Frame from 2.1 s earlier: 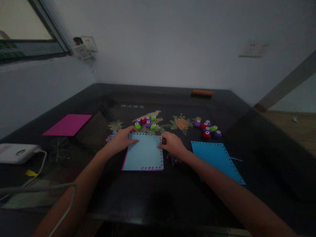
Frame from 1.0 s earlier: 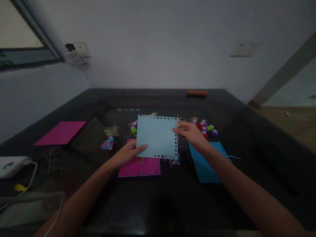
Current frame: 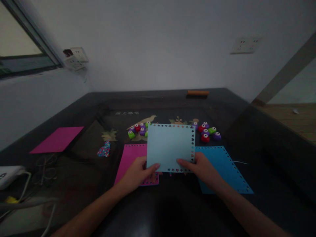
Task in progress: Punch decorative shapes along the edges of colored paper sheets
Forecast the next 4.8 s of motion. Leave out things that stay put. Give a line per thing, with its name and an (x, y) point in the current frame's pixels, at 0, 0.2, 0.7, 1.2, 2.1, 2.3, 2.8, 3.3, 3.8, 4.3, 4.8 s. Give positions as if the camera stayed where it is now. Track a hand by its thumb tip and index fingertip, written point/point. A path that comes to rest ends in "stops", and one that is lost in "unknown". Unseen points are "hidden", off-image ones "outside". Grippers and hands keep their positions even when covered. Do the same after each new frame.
light blue paper sheet: (171, 148) (171, 147) (170, 145) (167, 143) (168, 143) (168, 144) (172, 146) (180, 137) (182, 135) (185, 133) (185, 132)
left hand: (161, 165)/(157, 172) (161, 162)/(158, 173) (161, 162)/(158, 169) (159, 161)/(156, 169) (159, 165)/(161, 175) (160, 164)/(161, 174) (160, 164)/(159, 175) (139, 145)/(143, 146) (136, 119)/(137, 119) (145, 125)/(143, 128) (144, 127)/(141, 128)
right hand: (176, 160)/(175, 160) (175, 160)/(175, 160) (175, 159)/(179, 167) (191, 143)/(183, 160) (174, 160)/(176, 165) (175, 160)/(176, 164) (175, 163)/(176, 163) (181, 154)/(182, 154) (184, 152)/(185, 152) (187, 149)/(187, 151) (186, 149)/(187, 150)

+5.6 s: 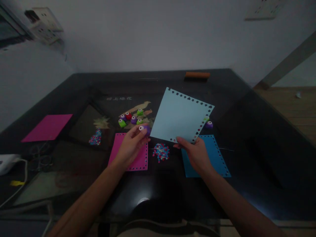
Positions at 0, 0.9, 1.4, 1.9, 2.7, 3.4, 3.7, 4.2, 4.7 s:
light blue paper sheet: (181, 117) (180, 118) (178, 119) (177, 120) (174, 122) stops
purple craft punch: (145, 130) (161, 149) (161, 149) (160, 148) stops
left hand: (147, 129)/(146, 125) (166, 153)/(163, 145) (165, 154)/(162, 147) (164, 152)/(161, 147) (162, 147)/(161, 146) (162, 147)/(159, 147) (162, 148)/(161, 146) stops
right hand: (176, 137)/(178, 137) (174, 141)/(176, 140) (173, 142)/(176, 143) (172, 143)/(175, 144) (170, 145)/(172, 146) stops

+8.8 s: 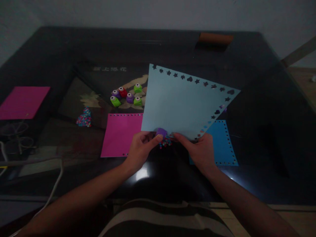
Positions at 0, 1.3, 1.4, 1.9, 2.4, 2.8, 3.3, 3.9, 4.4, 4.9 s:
light blue paper sheet: (182, 104) (185, 103) (184, 103) (188, 102) (192, 100) (192, 100) (192, 102) (190, 105) (194, 103) (189, 103)
purple craft punch: (162, 134) (164, 136) (164, 136) (166, 137) (167, 139) (166, 140) stops
left hand: (163, 135)/(162, 137) (167, 138)/(166, 134) (167, 138)/(166, 135) (169, 142)/(169, 136) (169, 145)/(170, 135) (167, 147)/(170, 135) (164, 148)/(170, 133) (163, 145)/(168, 133) stops
right hand: (175, 134)/(176, 133) (176, 133)/(178, 133) (176, 134)/(178, 133) (178, 132)/(180, 132) (180, 131)/(181, 130) (180, 130)/(182, 129) (181, 130)/(184, 128) (180, 130)/(182, 129) (183, 129)/(184, 130) (182, 130)/(182, 132)

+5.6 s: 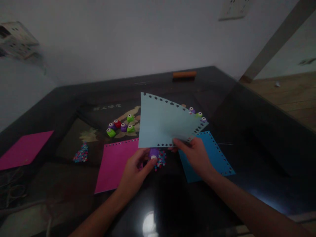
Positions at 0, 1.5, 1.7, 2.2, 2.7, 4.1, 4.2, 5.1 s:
light blue paper sheet: (167, 124) (243, 108) (239, 109) (242, 108) (241, 108) (205, 148) (206, 150) (203, 154)
purple craft punch: (154, 154) (177, 128) (181, 120) (179, 119) (181, 117) stops
left hand: (155, 157)/(156, 150) (177, 132)/(181, 123) (181, 123)/(184, 117) (180, 121)/(182, 119) (183, 118)/(183, 113) (174, 151)/(176, 153) (172, 152)/(176, 151) (183, 168)/(187, 155)
right hand: (172, 139)/(172, 143) (241, 126)/(235, 125) (242, 126)/(235, 125) (245, 126)/(235, 125) (242, 125)/(235, 124) (219, 140)/(219, 132) (220, 142)/(219, 133) (216, 145)/(215, 137)

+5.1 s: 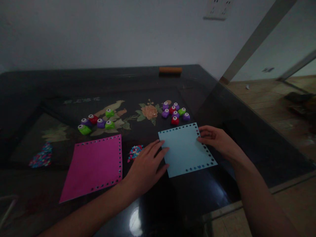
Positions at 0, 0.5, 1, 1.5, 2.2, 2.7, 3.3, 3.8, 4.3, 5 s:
left hand: (165, 164)/(169, 150) (165, 164)/(169, 150) (164, 164)/(168, 150) (165, 163)/(168, 149) (101, 153)/(110, 145) (78, 145)/(85, 140) (87, 151)/(90, 138) (93, 160)/(92, 139) (93, 161)/(92, 143) (79, 148)/(79, 141)
right hand: (196, 140)/(196, 132) (196, 140)/(195, 132) (196, 138)/(195, 131) (196, 138)/(194, 133) (196, 136)/(195, 133) (202, 128)/(201, 126) (125, 139)/(125, 138) (115, 150)/(118, 138) (117, 150)/(116, 139) (117, 149)/(118, 141)

